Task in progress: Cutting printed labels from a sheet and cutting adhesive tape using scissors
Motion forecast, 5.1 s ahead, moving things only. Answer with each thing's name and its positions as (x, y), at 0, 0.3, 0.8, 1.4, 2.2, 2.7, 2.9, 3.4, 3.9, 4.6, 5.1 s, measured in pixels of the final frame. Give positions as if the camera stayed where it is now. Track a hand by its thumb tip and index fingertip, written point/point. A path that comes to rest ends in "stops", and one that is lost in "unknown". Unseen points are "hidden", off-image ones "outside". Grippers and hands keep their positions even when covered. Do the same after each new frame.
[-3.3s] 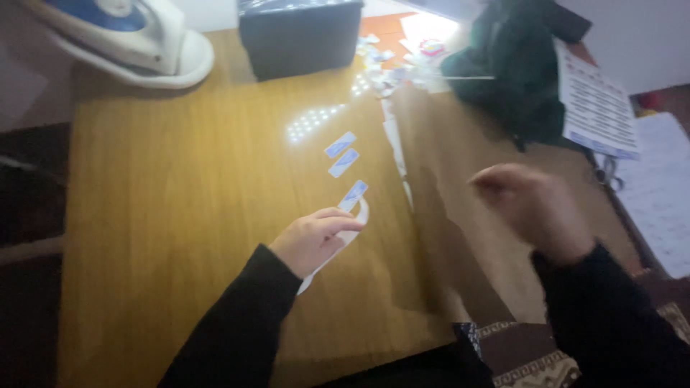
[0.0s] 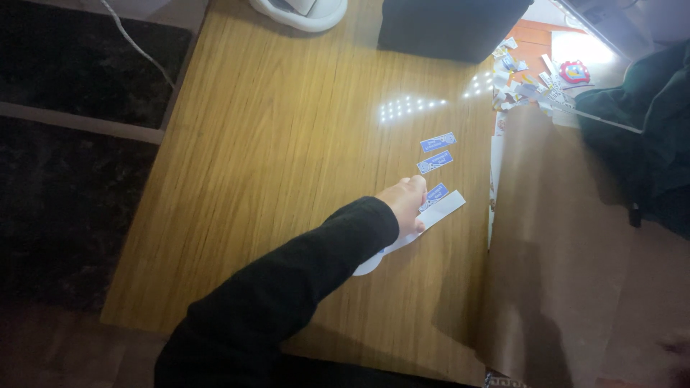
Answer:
metal scissors: hidden (508, 301) (470, 271) (467, 268) (480, 276) (472, 275) (463, 273) (462, 276) (462, 280) (521, 277) (545, 196)
white tape roll with blue label: (367, 262) (367, 262) (364, 257) (366, 258) (358, 245) (360, 248) (360, 248) (360, 248) (360, 248) (357, 249) (359, 260)
left hand: (423, 232)/(420, 204) (422, 230)/(416, 205) (423, 226)/(412, 202) (435, 226)/(415, 200) (428, 237)/(450, 181) (432, 246)/(456, 189) (434, 257)/(464, 185) (431, 258)/(462, 176) (431, 256)/(462, 179) (432, 257)/(467, 170) (434, 284)/(491, 188)
right hand: (675, 332)/(644, 347) (520, 342)/(521, 366) (482, 304)/(507, 337) (471, 306)/(501, 324) (495, 328)/(511, 339) (493, 335)/(492, 336) (488, 331)/(482, 337) (478, 337)/(476, 338) (452, 349)/(487, 343) (497, 331)/(493, 310) (465, 242)/(470, 238)

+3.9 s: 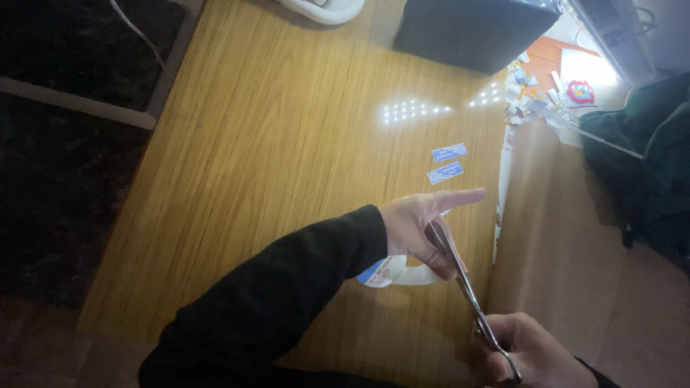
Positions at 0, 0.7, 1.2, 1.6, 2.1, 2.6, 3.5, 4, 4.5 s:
metal scissors: (473, 299) (539, 302) (569, 221) (600, 227) (466, 214) (478, 195) (482, 197) (549, 203) (613, 211)
white tape roll with blue label: (379, 265) (379, 267) (385, 278) (381, 271) (382, 272) (379, 269) (379, 266) (377, 268) (340, 263)
left hand: (450, 276)/(482, 196) (451, 278)/(490, 187) (458, 309)/(525, 213) (467, 249)/(484, 181) (473, 244)/(477, 172) (465, 262)/(487, 175) (452, 268)/(474, 199) (378, 287)/(417, 233) (370, 275)/(325, 239)
right hand: (465, 372)/(499, 366) (519, 359)/(509, 334) (482, 261)/(486, 256) (514, 259)/(561, 251) (455, 250)/(501, 226) (465, 241)/(509, 216) (479, 239)/(518, 208) (514, 238)/(573, 221) (548, 229)/(623, 236)

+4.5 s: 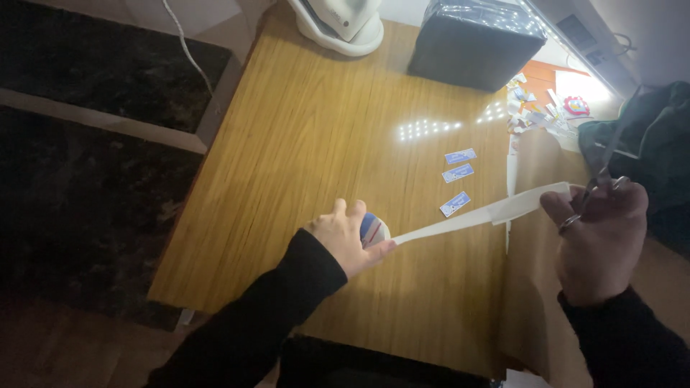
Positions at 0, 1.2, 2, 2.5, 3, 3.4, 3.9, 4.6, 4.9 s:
metal scissors: (596, 178) (524, 147) (494, 115) (487, 107) (499, 104) (545, 179) (499, 220) (486, 214) (486, 214)
white tape roll with blue label: (371, 233) (361, 255) (359, 241) (358, 240) (357, 243) (356, 238) stops
left hand: (396, 246)/(356, 220) (473, 194)/(477, 171) (457, 184)/(467, 176) (454, 189)/(464, 183) (446, 196)/(463, 184) (438, 179)/(456, 170) (438, 177)/(458, 168) (443, 186)/(460, 173) (443, 189)/(460, 174)
right hand: (545, 199)/(606, 196) (493, 178)/(497, 133) (479, 151)/(513, 148) (477, 139)/(514, 145) (481, 141)/(511, 124) (537, 211)/(525, 182) (515, 257)/(538, 251) (495, 250)/(515, 242) (493, 254)/(515, 245)

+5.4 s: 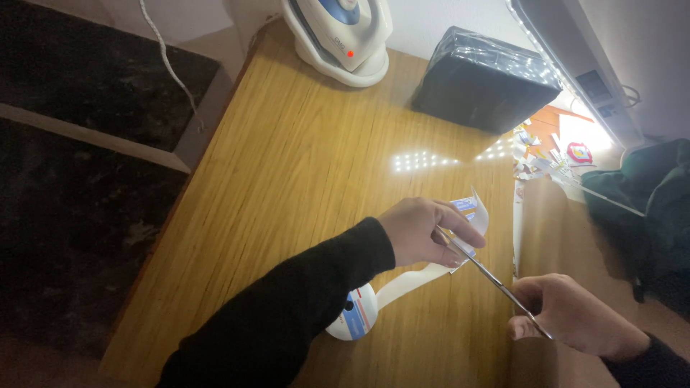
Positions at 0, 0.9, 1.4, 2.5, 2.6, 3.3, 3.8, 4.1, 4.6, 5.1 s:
metal scissors: (492, 279) (493, 285) (490, 289) (586, 236) (566, 228) (502, 245) (504, 258) (479, 247) (481, 235) (473, 241)
cut strip of white tape: hidden hidden hidden (493, 242) (502, 253) (499, 282) (471, 298) (471, 286) (466, 287) (463, 287)
left hand: (457, 263)/(478, 245) (461, 268)/(480, 253) (462, 276)/(483, 259) (459, 290)/(488, 270) (465, 298)/(494, 279) (435, 281)/(452, 272) (428, 274)/(445, 260) (428, 271)/(440, 263) (441, 265)/(451, 231) (441, 278)/(444, 264)
right hand: (498, 332)/(522, 325) (494, 335)/(532, 321) (501, 339)/(523, 326) (563, 289)/(561, 252) (534, 263)/(534, 240) (500, 282)/(530, 278) (488, 287)/(507, 277) (492, 275)/(514, 272) (497, 273)/(525, 256) (478, 277)/(499, 255)

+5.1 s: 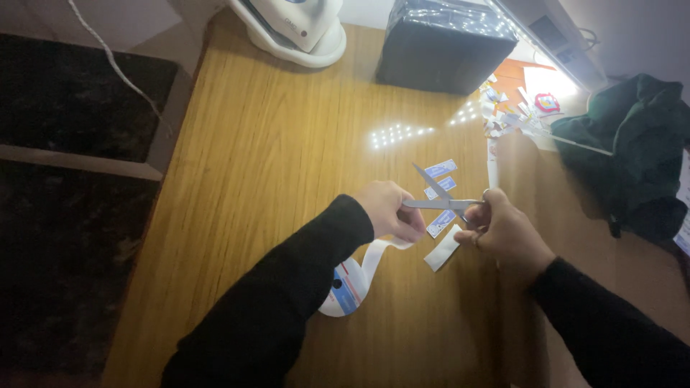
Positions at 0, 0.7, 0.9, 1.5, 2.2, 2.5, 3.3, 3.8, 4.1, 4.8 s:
metal scissors: (450, 204) (443, 215) (442, 219) (442, 219) (411, 226) (415, 223) (464, 186) (478, 165) (481, 161) (485, 155)
left hand: (419, 244)/(421, 230) (415, 253)/(418, 241) (416, 255)/(419, 240) (414, 247)/(416, 237) (439, 225)/(429, 203) (442, 245)/(439, 204) (441, 227)/(433, 192) (436, 225)/(433, 211) (433, 226)/(433, 205) (418, 236)/(433, 233)
right hand: (459, 238)/(476, 214) (448, 240)/(467, 217) (447, 242)/(464, 218) (455, 248)/(470, 227) (437, 238)/(447, 226) (442, 236)/(454, 223) (440, 218)/(479, 203) (452, 206)/(491, 194) (454, 200)/(494, 193) (460, 193)/(497, 188)

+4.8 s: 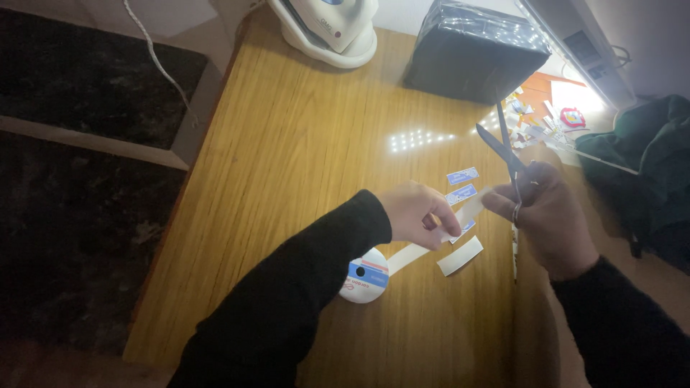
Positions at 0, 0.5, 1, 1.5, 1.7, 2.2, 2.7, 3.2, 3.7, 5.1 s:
metal scissors: (513, 164) (530, 189) (513, 275) (490, 262) (486, 261) (484, 259) (484, 259) (480, 260) (478, 260) (491, 221)
white tape roll with blue label: (362, 275) (364, 270) (363, 261) (361, 260) (362, 260) (361, 260) (361, 260) (361, 259) (362, 261) (369, 268)
cut strip of white tape: hidden hidden hidden hidden hidden hidden hidden hidden (476, 208) (480, 265)
left hand: (440, 240)/(454, 238) (431, 229)/(454, 226) (436, 225)/(458, 220) (438, 229)/(460, 220) (439, 234)/(460, 224) (437, 233)/(462, 226) (440, 237)/(464, 226) (443, 242)/(466, 228) (445, 247)/(471, 230) (432, 270)/(450, 262)
right hand: (485, 200)/(524, 198) (510, 238)/(516, 213) (539, 322)/(527, 324) (505, 310)/(524, 295) (495, 308)/(520, 291) (494, 308)/(521, 291) (489, 305)/(520, 297) (483, 306)/(520, 291) (479, 308)/(515, 292) (491, 255)/(513, 240)

